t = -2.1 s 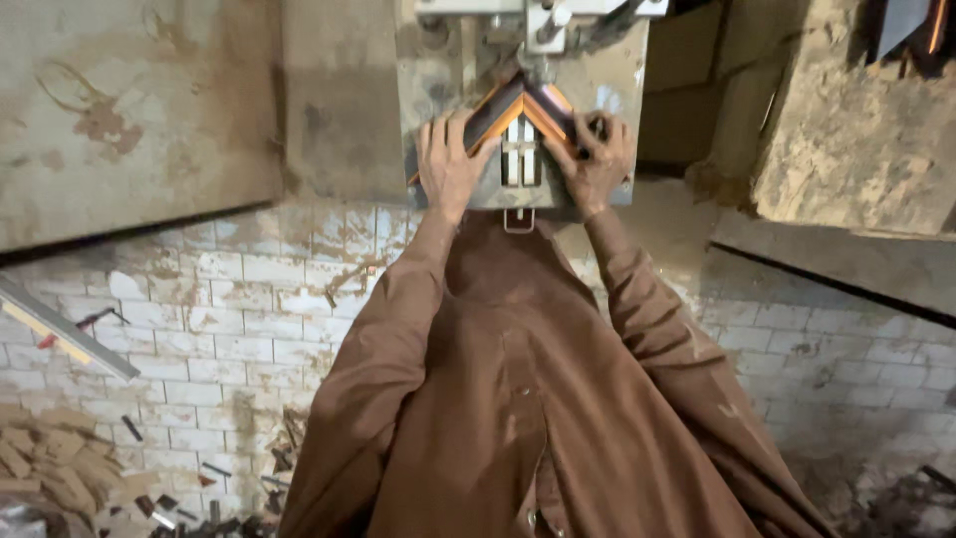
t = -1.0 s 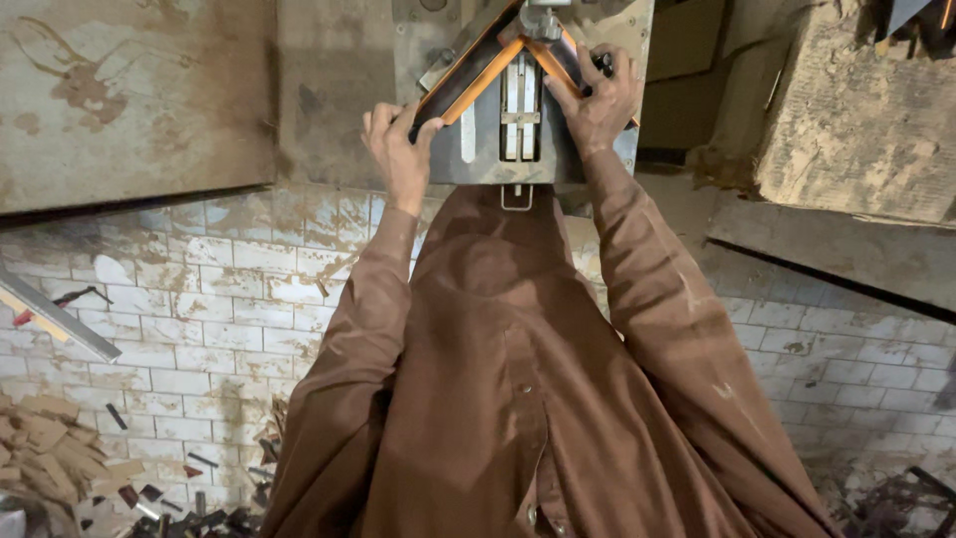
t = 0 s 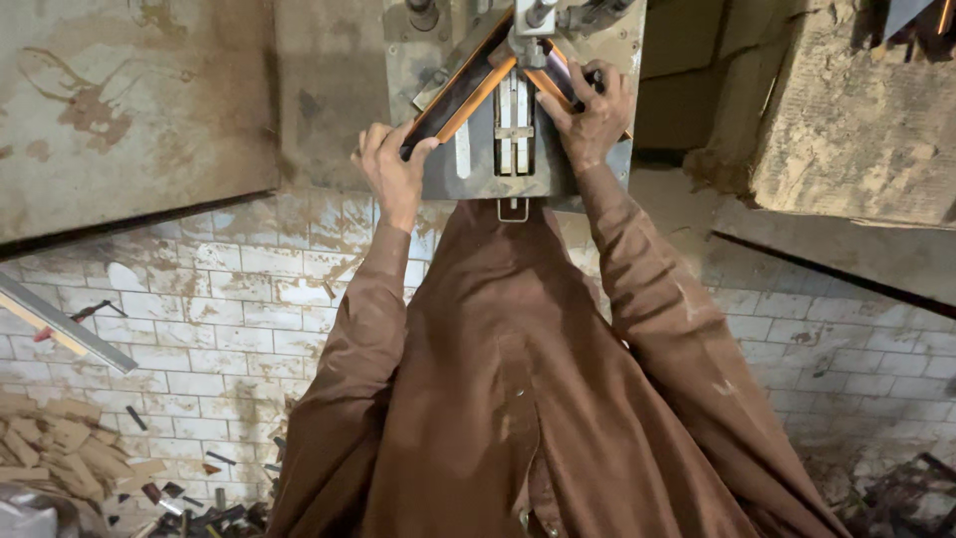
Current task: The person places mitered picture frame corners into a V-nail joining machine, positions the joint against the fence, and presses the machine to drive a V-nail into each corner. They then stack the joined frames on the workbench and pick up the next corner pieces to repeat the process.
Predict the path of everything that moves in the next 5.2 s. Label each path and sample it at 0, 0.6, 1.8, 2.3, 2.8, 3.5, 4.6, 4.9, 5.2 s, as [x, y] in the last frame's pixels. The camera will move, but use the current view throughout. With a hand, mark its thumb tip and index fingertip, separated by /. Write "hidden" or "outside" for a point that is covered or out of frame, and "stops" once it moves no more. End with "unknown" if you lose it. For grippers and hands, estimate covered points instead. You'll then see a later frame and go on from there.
joined black and orange frame corner: [511, 45] [514, 46] outside outside stops
mitered frame molding piece: hidden hidden hidden hidden hidden outside [722, 117] stops
mitered frame molding piece: hidden hidden hidden hidden hidden hidden outside outside [926, 116]
left hand: [440, 142]/[412, 123] [439, 140]/[413, 124] [581, 142]/[581, 114] [584, 145]/[582, 117] [565, 162]/[556, 133] [617, 131]/[615, 93] [680, 146]/[669, 133] [684, 150]/[676, 132] [671, 153]/[667, 141]
right hand: [539, 97]/[571, 65] [537, 91]/[569, 55] outside outside unknown

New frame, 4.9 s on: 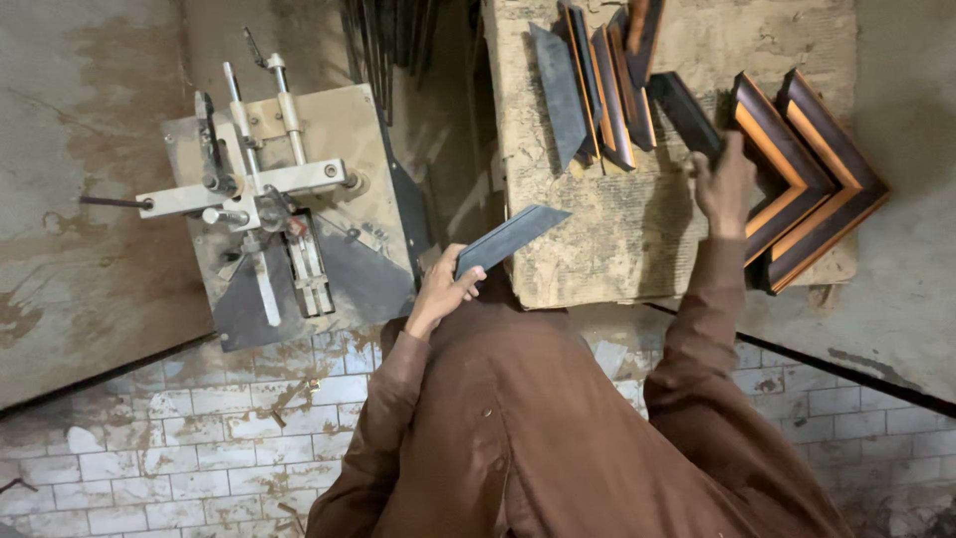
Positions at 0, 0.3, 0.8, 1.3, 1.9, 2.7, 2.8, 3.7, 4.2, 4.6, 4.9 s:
mitered frame molding piece: [511, 239] [504, 239] [451, 277] [294, 290] [283, 246] [288, 249] [289, 252] [301, 258] [304, 257] [303, 260] [304, 265]
mitered frame molding piece: [689, 117] [672, 208] [599, 268] [385, 263] [364, 226] [353, 234] [353, 236] [363, 244] [365, 241] [364, 243] [367, 249]
left hand: [480, 270]/[475, 254] [469, 274]/[471, 262] [404, 306]/[410, 294] [276, 337]/[268, 316] [279, 288]/[275, 265] [301, 263]/[266, 229] [301, 267]/[267, 234] [312, 282]/[282, 253] stops
right hand: [692, 155]/[720, 138] [687, 245]/[681, 229] [599, 317]/[615, 295] [405, 305]/[406, 276] [378, 250]/[379, 221] [342, 243]/[353, 211] [345, 248]/[357, 215] [354, 264]/[376, 236] [355, 261]/[381, 235] [359, 265]/[381, 238] [363, 267]/[380, 242]

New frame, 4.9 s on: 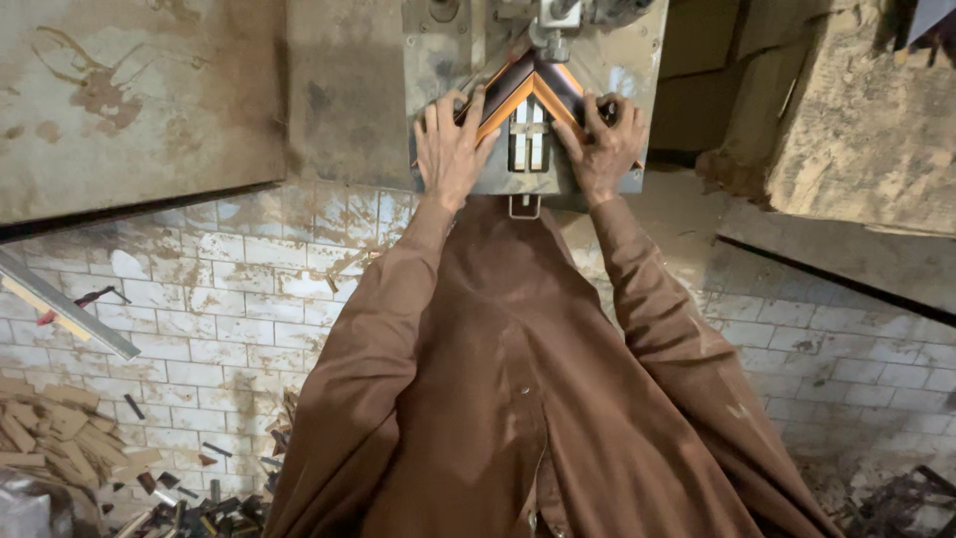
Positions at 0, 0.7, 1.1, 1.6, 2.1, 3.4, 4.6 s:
mitered frame molding piece: [496, 102] [495, 100] [498, 98] [497, 96] [496, 69] [481, 86] [482, 88]
mitered frame molding piece: [568, 100] [572, 101] [574, 97] [571, 92] [576, 70] stops
left hand: [495, 134]/[479, 88] [497, 132]/[479, 86] [500, 130]/[481, 84] [497, 125]/[481, 80] [507, 86]/[487, 33] [464, 133]/[433, 110] [462, 131]/[434, 111]
right hand: [554, 123]/[587, 94] [556, 122]/[588, 93] [560, 121]/[590, 89] [558, 114]/[591, 84] [557, 78]/[596, 39] [557, 93]/[590, 58] [554, 87]/[590, 49]

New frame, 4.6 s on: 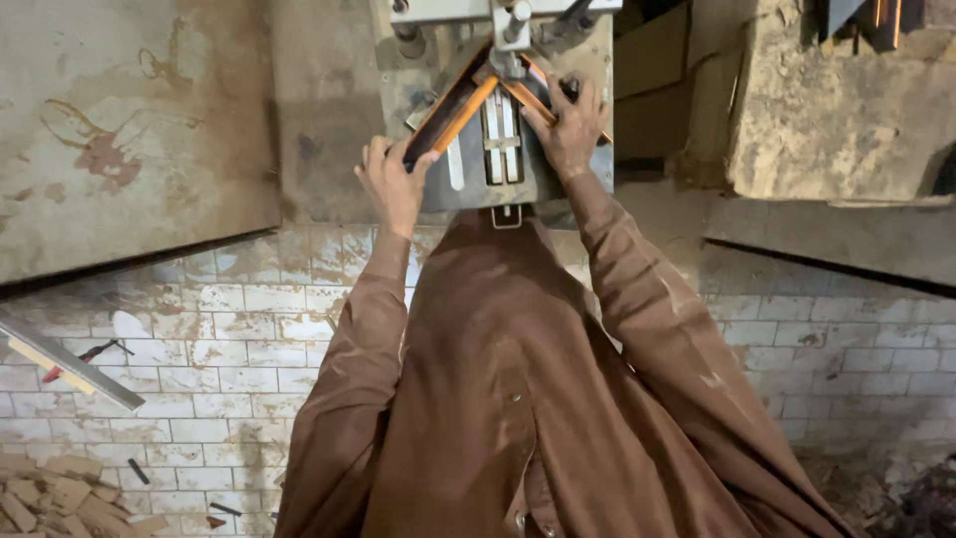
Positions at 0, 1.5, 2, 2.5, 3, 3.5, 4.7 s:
mitered frame molding piece: [453, 114] outside outside outside outside outside hidden
mitered frame molding piece: [541, 96] outside outside outside outside outside hidden
mitered frame molding piece: hidden outside outside outside [755, 192] [772, 174] [439, 148]
mitered frame molding piece: hidden outside outside outside [748, 162] [713, 141] [546, 147]
left hand: [440, 157]/[413, 142] [557, 147]/[558, 123] [558, 154]/[550, 129] [628, 114]/[621, 77] [779, 141]/[835, 132] [753, 148]/[762, 128] [409, 209]/[413, 182]
right hand: [521, 110]/[549, 73] outside outside outside [763, 195]/[731, 186] [765, 176]/[747, 167] [584, 192]/[583, 164]

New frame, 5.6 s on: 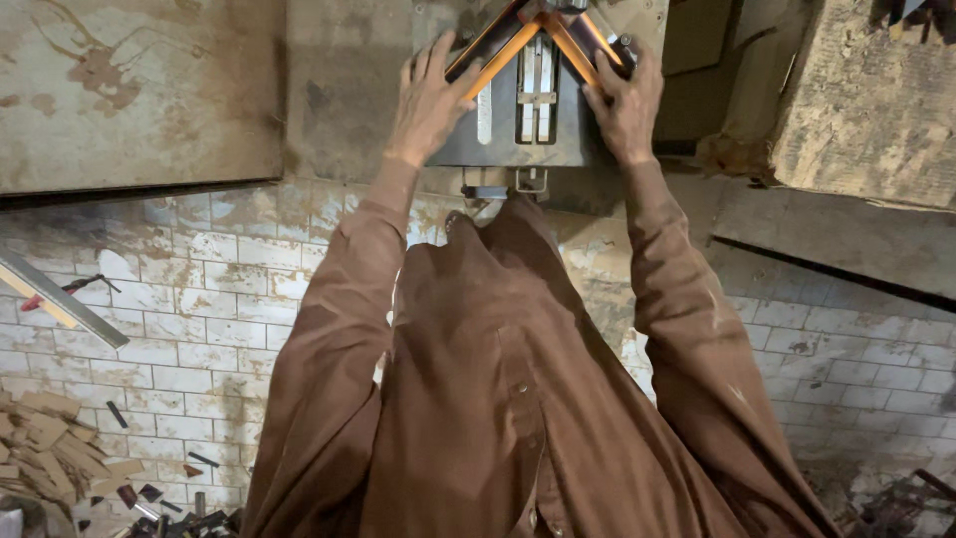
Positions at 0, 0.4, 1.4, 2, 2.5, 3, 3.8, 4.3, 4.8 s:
mitered frame molding piece: [490, 52] [498, 50] [495, 81] [493, 85] [494, 84] [495, 91] [491, 55] [485, 65] [481, 76]
mitered frame molding piece: [583, 49] [582, 51] [576, 75] [574, 72] [575, 71] [574, 73] [579, 44] [576, 48] [578, 52]
left hand: [475, 107]/[484, 55] [476, 110]/[495, 53] [476, 141]/[494, 84] [473, 148]/[488, 92] [477, 147]/[488, 92] [478, 151]/[489, 94] [476, 114]/[472, 55] [453, 114]/[435, 88] [450, 119]/[434, 90]
right hand: [582, 85]/[597, 48] [564, 64]/[595, 19] [558, 96]/[593, 63] [560, 103]/[591, 71] [561, 104]/[590, 71] [561, 106]/[590, 73] [563, 67]/[593, 34] stops

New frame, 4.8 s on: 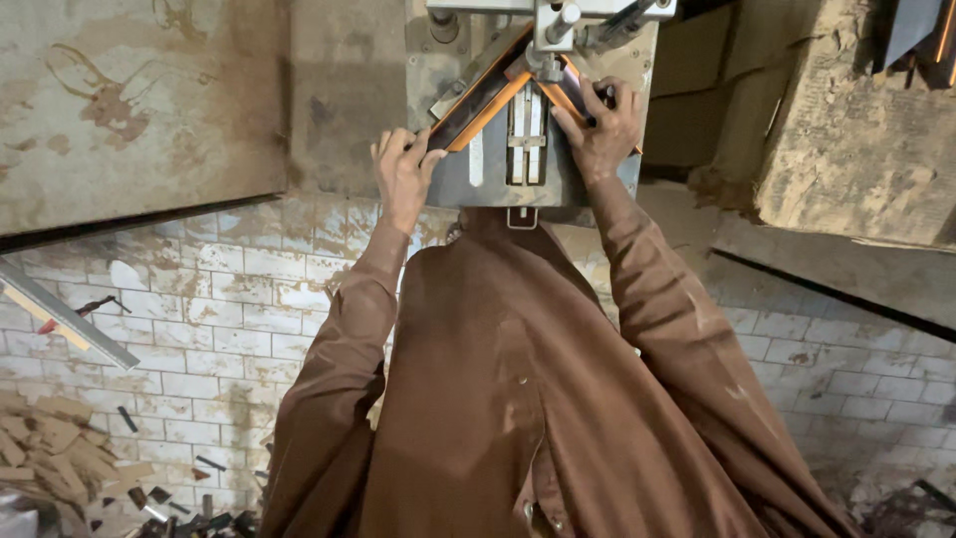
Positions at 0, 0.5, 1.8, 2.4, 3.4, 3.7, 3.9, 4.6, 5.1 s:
mitered frame molding piece: [478, 108] [482, 106] [634, 159] hidden outside stops
mitered frame molding piece: [568, 99] [568, 99] [753, 190] outside outside stops
gray-backed mitered molding piece: [908, 30] [908, 30] [908, 30] [908, 30] [908, 30] [908, 30] [908, 30] [897, 17] [733, 109]
mitered frame molding piece: hidden hidden hidden outside outside outside outside [862, 186] [806, 215]
left hand: [446, 155]/[430, 129] [446, 155]/[429, 131] [535, 221]/[527, 191] [586, 164]/[590, 142] [591, 163]/[591, 136] [720, 81]/[772, 31] outside outside [685, 143]/[679, 118]
right hand: [555, 110]/[583, 79] [551, 111]/[583, 81] [700, 221]/[754, 195] outside outside outside outside [879, 221]/[851, 209] [825, 245]/[803, 241]

